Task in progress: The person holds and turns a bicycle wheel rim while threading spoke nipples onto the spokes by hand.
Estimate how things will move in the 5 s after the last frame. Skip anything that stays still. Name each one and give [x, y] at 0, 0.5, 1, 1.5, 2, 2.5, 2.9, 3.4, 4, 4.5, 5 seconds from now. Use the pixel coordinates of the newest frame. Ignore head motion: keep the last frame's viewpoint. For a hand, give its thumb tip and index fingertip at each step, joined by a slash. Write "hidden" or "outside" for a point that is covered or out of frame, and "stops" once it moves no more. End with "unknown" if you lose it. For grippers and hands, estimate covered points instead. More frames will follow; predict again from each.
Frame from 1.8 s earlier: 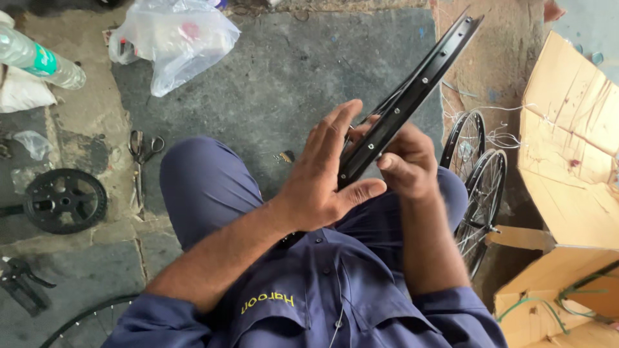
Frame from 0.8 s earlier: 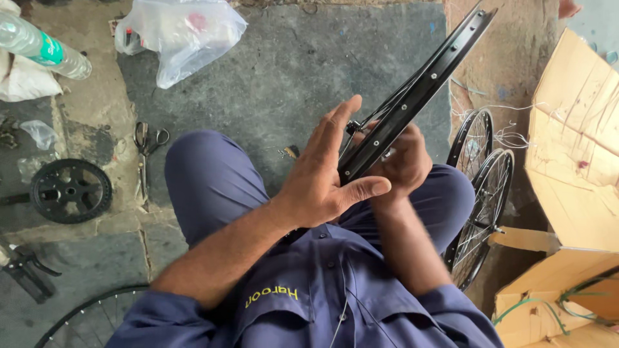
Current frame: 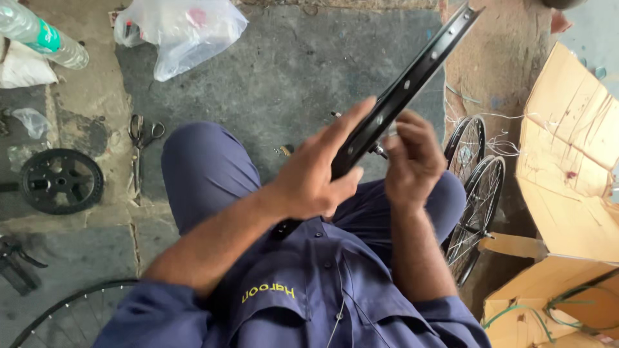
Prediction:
black spoked bicycle wheel: [374, 126] [378, 134] [384, 132] [384, 142] [385, 135] [380, 139] [381, 139] [386, 144] [378, 143] [381, 143] [372, 134]
small silver spoke wrench: [389, 130] [386, 155] [383, 152] [392, 159] [397, 156] [382, 158] [390, 160] [394, 161] [377, 165] [382, 161] [400, 134]
left hand: [350, 179]/[359, 104] [381, 185]/[366, 101] [381, 188]/[359, 103] [385, 192]/[358, 105] [382, 192]/[364, 107] [382, 194]/[361, 111] [380, 193]/[357, 110] [383, 195]/[364, 112] [379, 192]/[358, 110] [381, 193]/[354, 104] [361, 175]/[375, 96]
right hand: [399, 139]/[403, 131] [371, 124]/[387, 126] [362, 134]/[385, 122] [372, 125]/[393, 137] [374, 145]/[391, 134] [366, 144]/[364, 125] [364, 126]/[392, 149] [381, 175]/[367, 147] [361, 134]/[367, 121] [372, 156]/[382, 139] [406, 153]/[411, 140]

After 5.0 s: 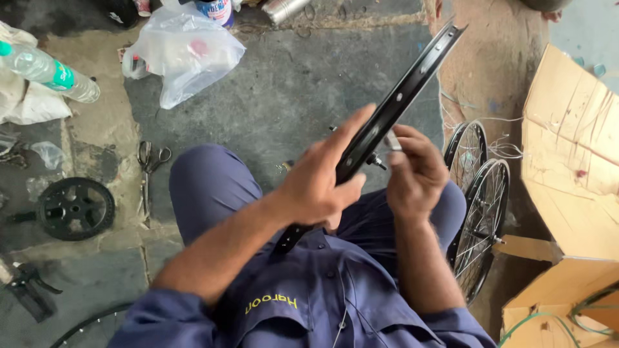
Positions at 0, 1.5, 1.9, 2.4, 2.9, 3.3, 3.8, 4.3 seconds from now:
black spoked bicycle wheel: [364, 143] [376, 149] [378, 152] [378, 154] [334, 177] [354, 150] [373, 150] [383, 141]
small silver spoke wrench: [393, 141] [388, 166] [387, 168] [385, 170] [359, 169] [339, 168] [388, 163] hidden
left hand: [356, 183]/[363, 107] [374, 197]/[344, 121] [376, 203]/[348, 124] [380, 210]/[355, 132] [321, 236]/[284, 172] [342, 207]/[306, 136] [376, 204]/[346, 126] [382, 200]/[356, 122]
right hand: [399, 159]/[404, 146] [349, 143]/[373, 138] [394, 164]/[381, 136] [348, 172]/[346, 150] [309, 210]/[313, 192] [345, 181]/[347, 162] [360, 175]/[367, 146] [356, 138]/[366, 133]

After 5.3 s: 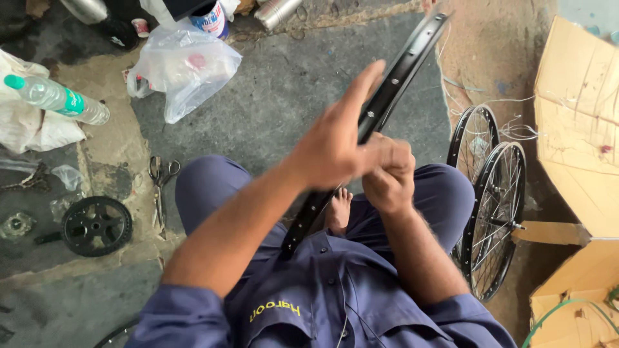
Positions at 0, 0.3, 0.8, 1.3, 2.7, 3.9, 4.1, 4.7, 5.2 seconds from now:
black spoked bicycle wheel: [362, 137] [359, 135] [364, 145] [364, 147] [371, 152] [371, 153] [355, 187] [379, 130] [366, 145]
small silver spoke wrench: hidden [391, 143] [376, 161] [375, 163] [384, 168] [348, 159] hidden hidden hidden
left hand: [401, 149]/[376, 62] [344, 176]/[341, 106] [360, 200]/[331, 120] [364, 200]/[326, 122] [370, 206]/[336, 129] outside outside [389, 158]/[385, 78] [336, 198]/[341, 140]
right hand: [365, 165]/[363, 168] [388, 157]/[396, 141] [359, 138]/[375, 150] [339, 149]/[346, 141] [361, 171]/[371, 147] [351, 172]/[331, 158] [356, 172]/[342, 167] [381, 150]/[374, 142] [374, 153]/[375, 143]

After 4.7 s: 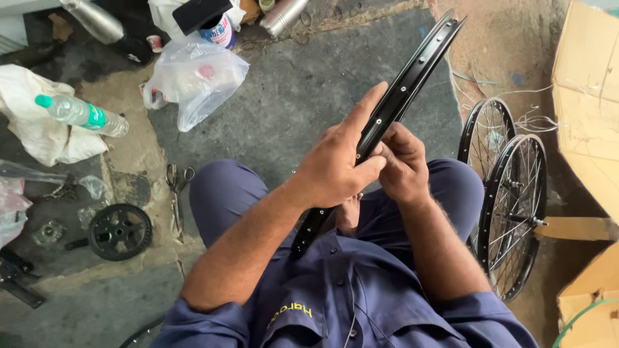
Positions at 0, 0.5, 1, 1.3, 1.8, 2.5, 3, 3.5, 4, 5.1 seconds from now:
black spoked bicycle wheel: [373, 135] [360, 151] [350, 145] [354, 148] [354, 147] [359, 145] [355, 159] [360, 147] stops
left hand: [382, 163]/[375, 84] [332, 204]/[331, 147] [355, 191]/[333, 116] [363, 201]/[335, 122] [362, 198]/[327, 118] [363, 203]/[323, 125] [357, 214]/[322, 137] [364, 162]/[366, 85] [347, 202]/[338, 129] [358, 203]/[323, 126]
right hand: [378, 155]/[371, 148] [370, 159]/[371, 149] [367, 150]/[362, 131] [351, 150]/[372, 151] [347, 151]/[361, 140] [341, 138]/[356, 136] [352, 186]/[345, 157] [356, 167]/[376, 146] [375, 144]/[362, 131] [335, 151]/[335, 127]

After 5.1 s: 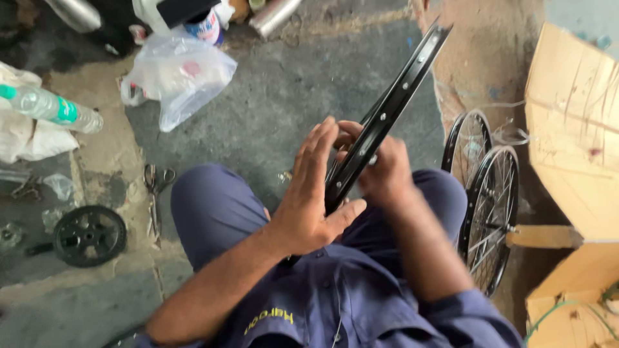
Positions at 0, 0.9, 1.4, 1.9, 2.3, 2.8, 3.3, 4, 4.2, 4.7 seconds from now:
small silver spoke wrench: [372, 160] [375, 163] [365, 163] [370, 171] [370, 170] [369, 168] [369, 167] [364, 171] [363, 172] hidden
left hand: [363, 207]/[332, 130] [361, 208]/[324, 131] [393, 146]/[376, 66] [344, 210]/[342, 143] [350, 213]/[346, 148] [344, 208]/[323, 131] [351, 209]/[326, 133] [354, 207]/[323, 134] [352, 209]/[321, 134] [370, 163]/[344, 80]
right hand: [337, 155]/[338, 131] [375, 168]/[369, 142] [353, 166]/[364, 152] [359, 175]/[364, 160] [370, 156]/[362, 145] [356, 172]/[349, 139] [366, 175]/[362, 151] [331, 154]/[335, 138] [356, 170]/[343, 149] [351, 170]/[353, 157]

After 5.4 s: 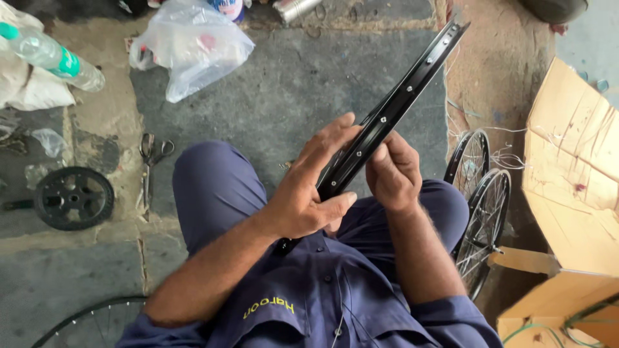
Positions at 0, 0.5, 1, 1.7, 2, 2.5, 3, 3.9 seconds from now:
black spoked bicycle wheel: [366, 142] [362, 150] [368, 143] [369, 154] [373, 146] [368, 149] [373, 143] [368, 147]
left hand: [350, 195]/[354, 125] [353, 204]/[342, 127] [363, 200]/[342, 122] [380, 163]/[390, 82] [365, 194]/[372, 121] [376, 198]/[366, 119] [377, 193]/[363, 118] [356, 194]/[366, 119]
right hand: [377, 150]/[367, 137] [366, 175]/[367, 163] [371, 177]/[353, 141] [394, 163]/[393, 150] [385, 155]/[377, 146] [359, 179]/[352, 149] [343, 148]/[351, 133] [384, 174]/[389, 162]

